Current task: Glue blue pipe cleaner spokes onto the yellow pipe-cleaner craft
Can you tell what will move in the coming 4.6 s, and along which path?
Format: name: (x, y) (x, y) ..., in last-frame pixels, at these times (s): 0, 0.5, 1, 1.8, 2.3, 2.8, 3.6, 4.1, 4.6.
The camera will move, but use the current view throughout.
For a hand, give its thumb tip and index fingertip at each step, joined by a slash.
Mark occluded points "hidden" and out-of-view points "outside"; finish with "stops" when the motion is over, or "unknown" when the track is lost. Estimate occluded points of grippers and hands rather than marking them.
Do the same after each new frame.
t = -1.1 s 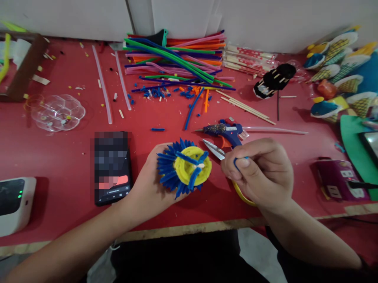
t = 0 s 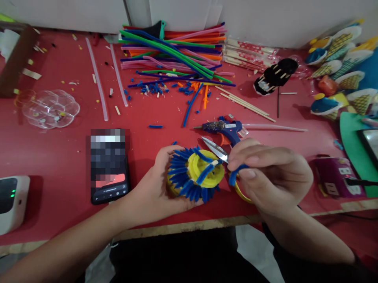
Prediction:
yellow and blue pipe-cleaner pavilion: (195, 173) (195, 173) (196, 176) (196, 176) (196, 172) (201, 185) (200, 185) (200, 183) (184, 168)
short blue pipe cleaner spoke: (236, 171) (222, 179) (220, 183) (219, 183) (217, 180) (224, 204) (225, 202) (225, 203) (202, 164)
left hand: (207, 203)/(185, 156) (206, 202)/(186, 154) (207, 205)/(191, 157) (205, 204)/(195, 154) (202, 201)/(190, 151) (202, 210)/(197, 159) (201, 208)/(199, 155) (201, 208)/(197, 154) (201, 212)/(183, 160)
right hand: (237, 173)/(243, 170) (223, 175)/(224, 179) (220, 171)/(218, 172) (223, 168)/(221, 178) (226, 174)/(228, 175) (223, 196)/(215, 186) (224, 195)/(215, 186) (222, 188)/(216, 187) (266, 134)/(248, 145)

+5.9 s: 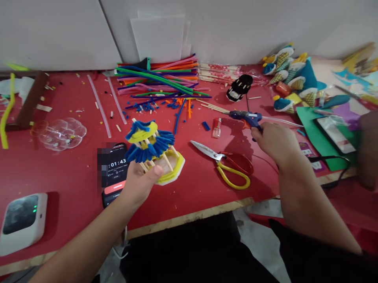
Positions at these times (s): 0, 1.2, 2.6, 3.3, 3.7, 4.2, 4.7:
yellow and blue pipe-cleaner pavilion: hidden (153, 148) (172, 154) (173, 155) (174, 154) (178, 150) (173, 158)
blue hot glue gun: (248, 118) (227, 118) (228, 121) stops
red lighter: (217, 128) hidden (206, 160) (204, 160) (210, 147) (211, 150) (207, 158)
right hand: (254, 129)/(257, 134) (216, 135)/(209, 129) (200, 158)/(209, 159) (199, 157)/(208, 160) (210, 141)/(201, 148) (213, 152)/(203, 155) (204, 152)/(203, 160)

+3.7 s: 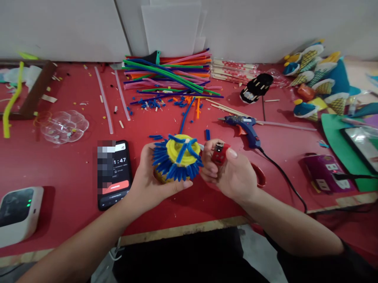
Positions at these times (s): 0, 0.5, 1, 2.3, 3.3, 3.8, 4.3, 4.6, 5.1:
yellow and blue pipe-cleaner pavilion: (178, 158) (183, 154) (176, 161) (177, 161) (177, 160) (179, 161) (181, 163) (185, 152) (176, 159)
red lighter: (220, 153) (221, 157) (215, 165) (210, 167) (210, 170) (206, 170) (213, 154) (220, 156) (207, 184)
left hand: (192, 181)/(166, 151) (186, 182)/(184, 155) (187, 173)/(176, 153) (189, 178)/(173, 152) (186, 181)/(169, 150) unknown
right hand: (222, 148)/(209, 154) (225, 162)/(211, 163) (212, 160)/(210, 168) (205, 165)/(209, 169) (204, 165)/(211, 170) (201, 167)/(210, 170) (201, 163)/(205, 157) (200, 164)/(208, 164) (214, 189)/(200, 191)

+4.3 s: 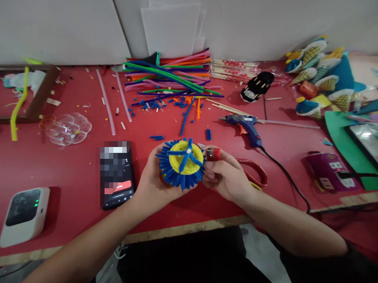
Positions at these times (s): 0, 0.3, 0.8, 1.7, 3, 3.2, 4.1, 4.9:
yellow and blue pipe-cleaner pavilion: (182, 163) (185, 152) (177, 159) (182, 161) (182, 160) (182, 163) (177, 159) (187, 161)
red lighter: (213, 154) (220, 155) (207, 184) (215, 166) (218, 149) (222, 155) (218, 188) (218, 164)
left hand: (192, 181)/(172, 153) (190, 175)/(176, 154) (195, 185)/(177, 155) (187, 181)/(172, 146) (186, 182)/(170, 147) (186, 185)/(173, 146) (194, 180)/(182, 170) (183, 173)/(181, 151)
right hand: (202, 163)/(205, 157) (201, 164)/(208, 164) (214, 189)/(200, 190) (210, 164)/(217, 163) (210, 151)/(210, 153) (202, 160)/(210, 160) (230, 195)/(204, 187) (213, 160)/(219, 163)

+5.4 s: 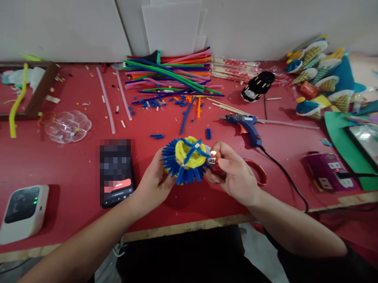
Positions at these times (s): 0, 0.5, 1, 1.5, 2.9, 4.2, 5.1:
yellow and blue pipe-cleaner pavilion: (186, 160) (185, 159) (182, 157) (186, 160) (184, 165) stops
red lighter: (216, 163) (216, 164) (224, 158) (217, 165) (222, 151) (225, 158) (209, 139)
left hand: (180, 170)/(179, 150) (182, 170)/(178, 151) (176, 166)/(176, 152) (182, 170)/(180, 150) (186, 177)/(174, 146) (188, 184)/(179, 152) (192, 184)/(175, 142)
right hand: (211, 161)/(217, 165) (216, 159)/(220, 167) (218, 165)/(216, 161) (215, 158)/(220, 163) (204, 154)/(202, 161) (198, 167)/(195, 151) (205, 149)/(201, 141)

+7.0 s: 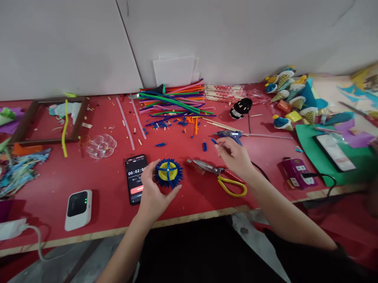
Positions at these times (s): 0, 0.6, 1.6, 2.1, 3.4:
yellow and blue pipe-cleaner pavilion: (168, 173) (168, 174) (171, 168) (176, 169) (176, 169)
blue hot glue gun: (230, 135) (232, 136) (240, 140) stops
long blue pipe cleaner: (215, 142) (200, 156) stops
short blue pipe cleaner piece: (204, 146) (204, 146) (205, 145) (205, 144) (187, 185)
left hand: (178, 184)/(159, 163) (182, 199)/(155, 161) (177, 178)/(157, 158) (182, 192)/(163, 168) (183, 191)/(186, 194)
right hand: (216, 146)/(213, 147) (235, 146)/(238, 142) (206, 148)/(201, 148) (211, 144)/(205, 144) (186, 190)/(183, 185)

